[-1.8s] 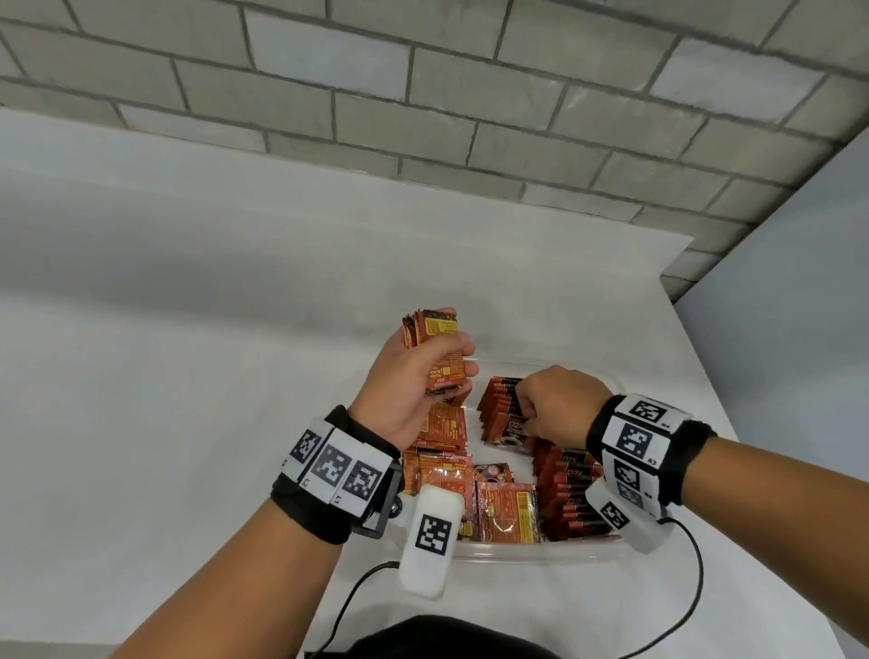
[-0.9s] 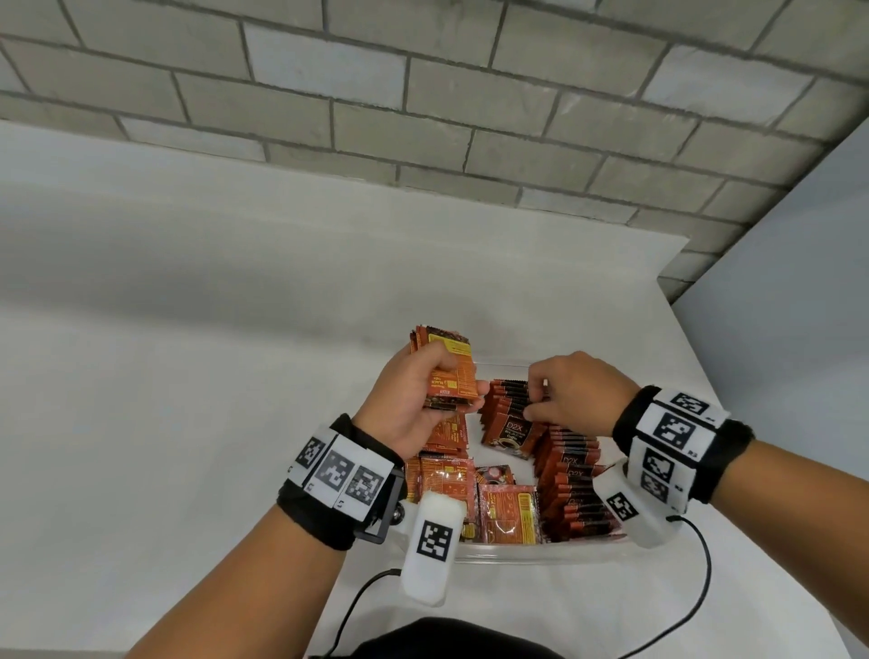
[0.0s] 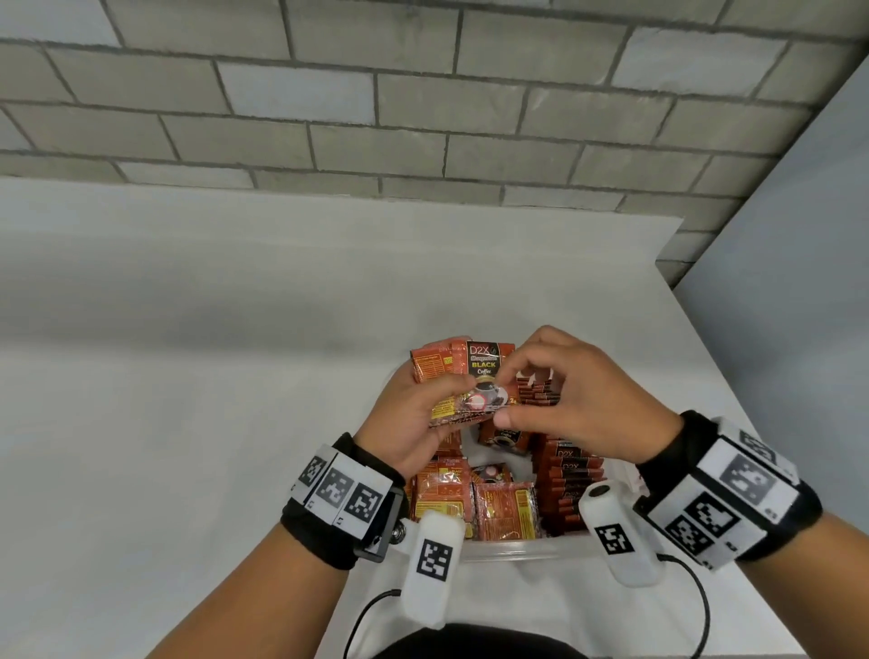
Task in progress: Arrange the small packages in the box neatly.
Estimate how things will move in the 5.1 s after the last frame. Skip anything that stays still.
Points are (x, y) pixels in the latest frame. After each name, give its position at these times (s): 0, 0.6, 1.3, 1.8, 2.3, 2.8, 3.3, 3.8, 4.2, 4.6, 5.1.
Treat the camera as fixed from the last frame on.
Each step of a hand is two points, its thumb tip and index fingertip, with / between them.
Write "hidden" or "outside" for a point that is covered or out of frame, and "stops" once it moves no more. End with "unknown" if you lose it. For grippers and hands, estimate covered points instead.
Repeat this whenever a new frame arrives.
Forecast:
stack of orange coffee sachets: (441, 374) (418, 363) (425, 363) (431, 371) (469, 381) (448, 367) (444, 371) (407, 354) (400, 365) (401, 367) (408, 373)
orange and black coffee sachet: (485, 379) (505, 426) (493, 438) (494, 441) (504, 440) (504, 440) (504, 440) (504, 440) hidden hidden hidden
orange and black coffee sachet: hidden hidden hidden hidden (482, 384) (491, 368) (498, 363) (496, 389) (505, 438) stops
left hand: (484, 382)/(482, 351) (453, 351)/(441, 339) (457, 352)/(447, 334) (445, 347)/(452, 343) (493, 363)/(502, 349) (480, 356)/(484, 341) (485, 357)/(487, 342) (433, 330)/(434, 324) (420, 339)/(423, 336) (420, 343)/(423, 336) (419, 348)/(427, 345)
right hand: (493, 414)/(496, 385) (521, 418)/(517, 409) (523, 419)/(518, 421) (507, 421)/(520, 406) (494, 363)/(488, 346) (508, 392)/(508, 375) (513, 343)/(489, 327) (512, 380)/(501, 378) (515, 429)/(515, 432) (517, 435)/(529, 432) (503, 433)/(521, 420)

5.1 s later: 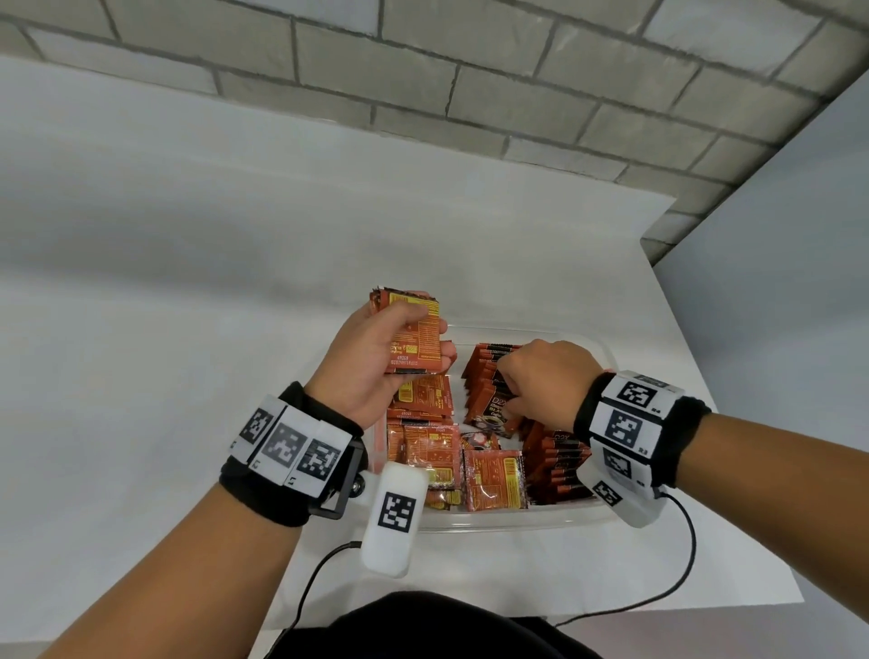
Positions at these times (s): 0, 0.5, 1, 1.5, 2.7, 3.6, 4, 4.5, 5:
stack of orange coffee sachets: (411, 332) (389, 335) (388, 339) (387, 342) (418, 351) (445, 331) (453, 326) (459, 347) (442, 338)
orange and black coffee sachet: hidden hidden hidden hidden hidden (492, 341) (512, 338) (531, 316) (536, 330)
orange and black coffee sachet: (494, 480) (494, 480) (487, 480) (429, 456) (432, 448) stops
left hand: (427, 306)/(434, 302) (399, 310)/(410, 302) (400, 313)/(410, 310) (398, 316)/(410, 312) (434, 330)/(436, 316) (490, 342)/(495, 316) (504, 330)/(501, 308) (503, 351)/(507, 325) (482, 341)/(474, 318)
right hand: (499, 401)/(519, 388) (488, 436)/(502, 453) (480, 446)/(479, 445) (454, 442)/(444, 424) (473, 371)/(472, 361) (509, 369)/(517, 341) (510, 376)/(515, 364) (515, 350)/(535, 371) (551, 312)/(555, 314)

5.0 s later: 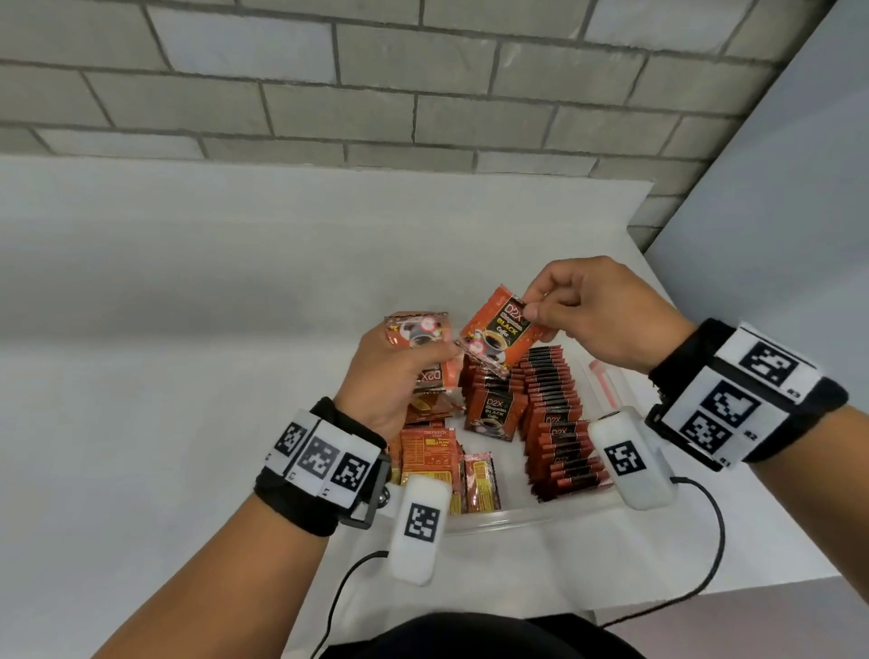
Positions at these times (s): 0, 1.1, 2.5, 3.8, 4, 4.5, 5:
stack of orange coffee sachets: (422, 351) (382, 354) (438, 334) (407, 345) (406, 345) (406, 347) (459, 355)
orange and black coffee sachet: (501, 330) (490, 425) (498, 421) hidden hidden hidden hidden
orange and black coffee sachet: hidden hidden (490, 315) (488, 416) (489, 417) (486, 416) (496, 420)
left hand: (459, 348)/(451, 327) (397, 330)/(403, 326) (473, 338)/(468, 300) (415, 316)/(421, 303) (412, 316)/(419, 302) (409, 319)/(415, 308) (462, 340)/(468, 327)
right hand: (520, 311)/(523, 313) (504, 416)/(505, 410) (507, 319)/(503, 307) (513, 408)/(522, 409) (513, 406)/(517, 406) (495, 420)/(514, 398) (472, 324)/(473, 325)

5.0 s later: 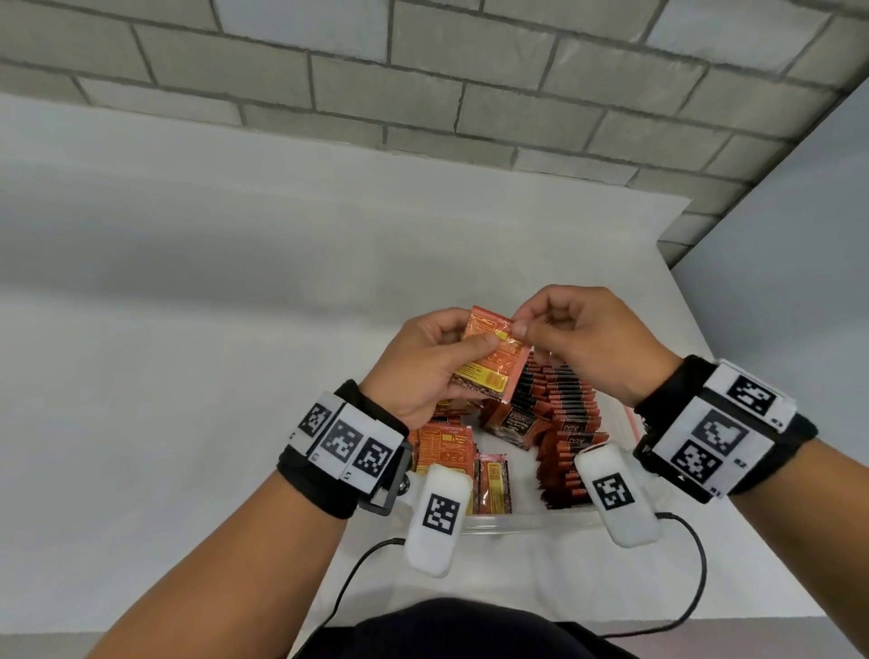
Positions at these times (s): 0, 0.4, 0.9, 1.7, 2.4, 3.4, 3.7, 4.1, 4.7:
stack of orange coffee sachets: (490, 355) (501, 330) (519, 314) (513, 422) (509, 426) hidden hidden hidden hidden
left hand: (495, 339)/(503, 327) (484, 321)/(495, 314) (518, 337)/(512, 327) (503, 341)/(506, 364) (508, 352)/(509, 372) (424, 305)/(443, 313) (376, 346)/(380, 348) (400, 387)/(399, 365) (402, 386)/(398, 364)
right hand: (508, 324)/(509, 326) (528, 343)/(522, 331) (547, 306)/(547, 299) (531, 420)/(539, 421) (531, 423)/(537, 418) (489, 437)/(508, 436) (464, 463)/(495, 470) (438, 463)/(452, 454) (434, 469)/(424, 453)

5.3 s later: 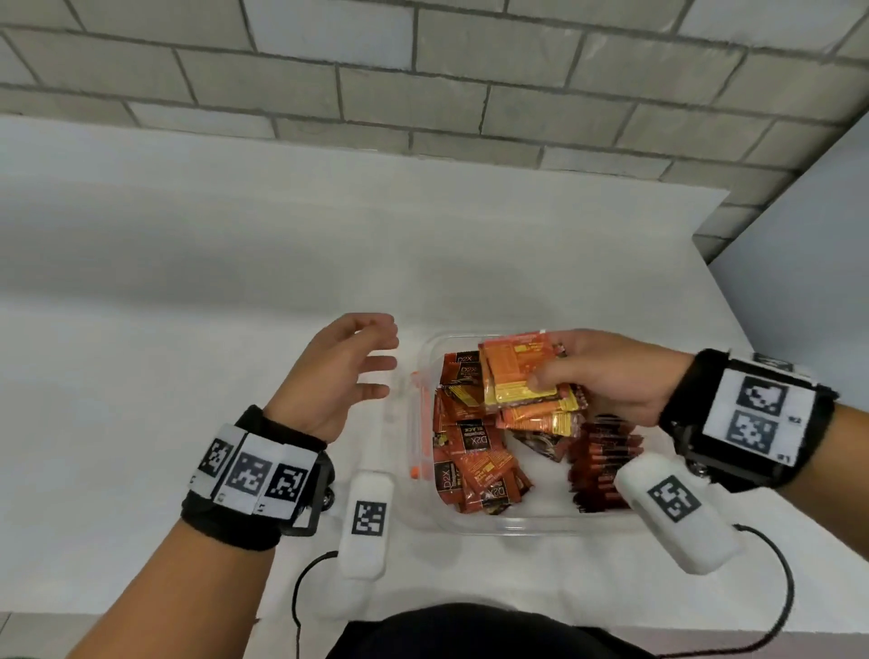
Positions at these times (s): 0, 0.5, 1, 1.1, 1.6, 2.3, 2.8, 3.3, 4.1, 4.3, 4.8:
bunch of orange coffee sachets: (527, 382) (560, 346) (552, 338) (544, 346) (548, 355) (557, 322) (559, 342) (590, 323) (569, 349) stops
left hand: (391, 321)/(395, 316) (577, 327)/(595, 330) (547, 351)/(562, 324) (538, 355)/(559, 326) (532, 334)/(554, 336) (538, 321)/(549, 313) (544, 313)/(547, 318) (569, 266)/(584, 351) (574, 340)/(593, 331) (566, 324)/(593, 323) (570, 334)/(582, 325)
right hand: (523, 392)/(499, 375) (536, 351)/(521, 310) (571, 330)/(568, 297) (591, 326)/(582, 297) (585, 352)/(575, 322) (585, 325)/(580, 309) (581, 347)/(573, 322) (572, 322)/(551, 295) (522, 400)/(532, 268) (522, 394)/(531, 280) (591, 334)/(593, 285)

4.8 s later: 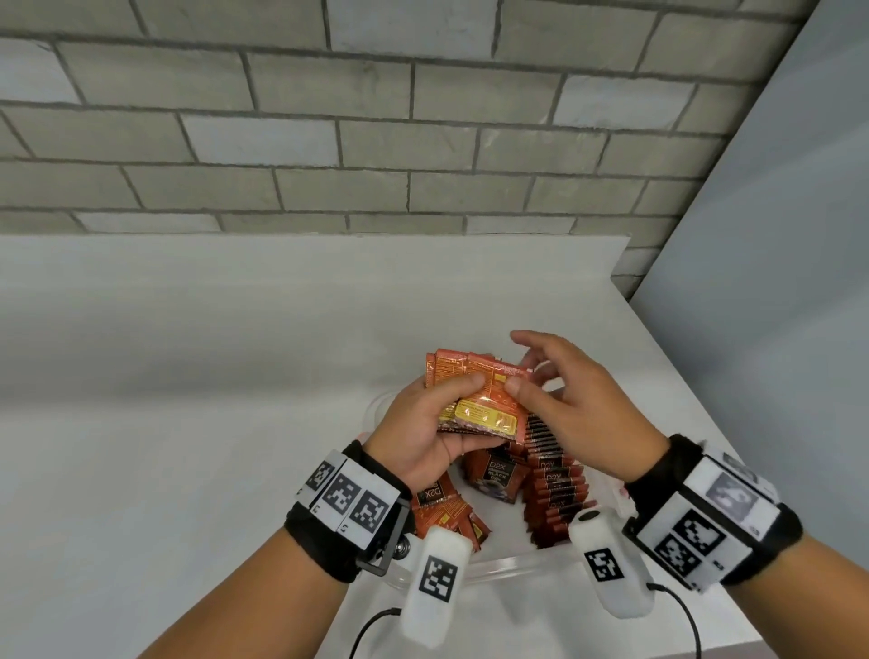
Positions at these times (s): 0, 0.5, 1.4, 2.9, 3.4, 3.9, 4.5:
bunch of orange coffee sachets: (474, 395) (431, 378) (412, 391) (397, 392) (434, 403) (438, 400) (423, 377)
orange and black coffee sachet: hidden (481, 394) (490, 473) (482, 477) (497, 477) stops
orange and black coffee sachet: hidden hidden hidden hidden (439, 402) (486, 352) (470, 384)
left hand: (485, 379)/(500, 370) (466, 375)/(474, 359) (433, 365)/(434, 364) (414, 372)/(424, 365) (453, 395)/(458, 382) (447, 363)/(473, 377) (461, 377)/(465, 358)
right hand: (503, 377)/(501, 334) (504, 413)/(498, 395) (499, 466)/(506, 468) (501, 469)/(503, 460) (480, 388)/(474, 369) (512, 365)/(521, 362) (485, 396)/(484, 372)

